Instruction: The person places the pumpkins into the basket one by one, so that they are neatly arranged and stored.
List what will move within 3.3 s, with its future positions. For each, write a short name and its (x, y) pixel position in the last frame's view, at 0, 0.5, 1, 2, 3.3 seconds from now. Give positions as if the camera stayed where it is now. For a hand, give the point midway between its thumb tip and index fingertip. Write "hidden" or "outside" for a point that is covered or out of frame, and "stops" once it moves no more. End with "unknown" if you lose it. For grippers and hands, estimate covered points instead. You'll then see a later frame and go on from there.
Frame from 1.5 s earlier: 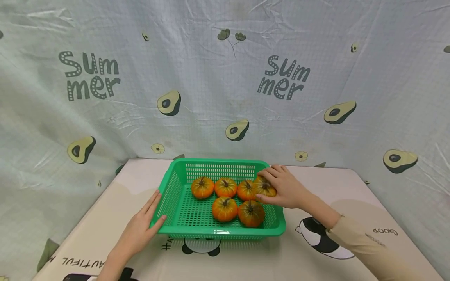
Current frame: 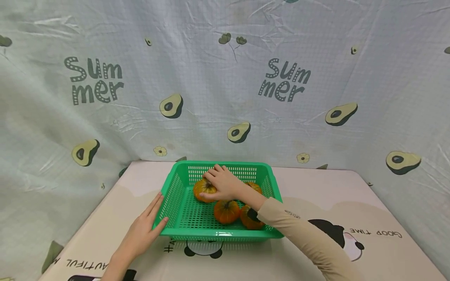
small orange pumpkin: (207, 190) (202, 194) (200, 205) (200, 209) (201, 211)
right hand: (199, 187) (193, 196) (191, 205) (191, 208) (216, 195)

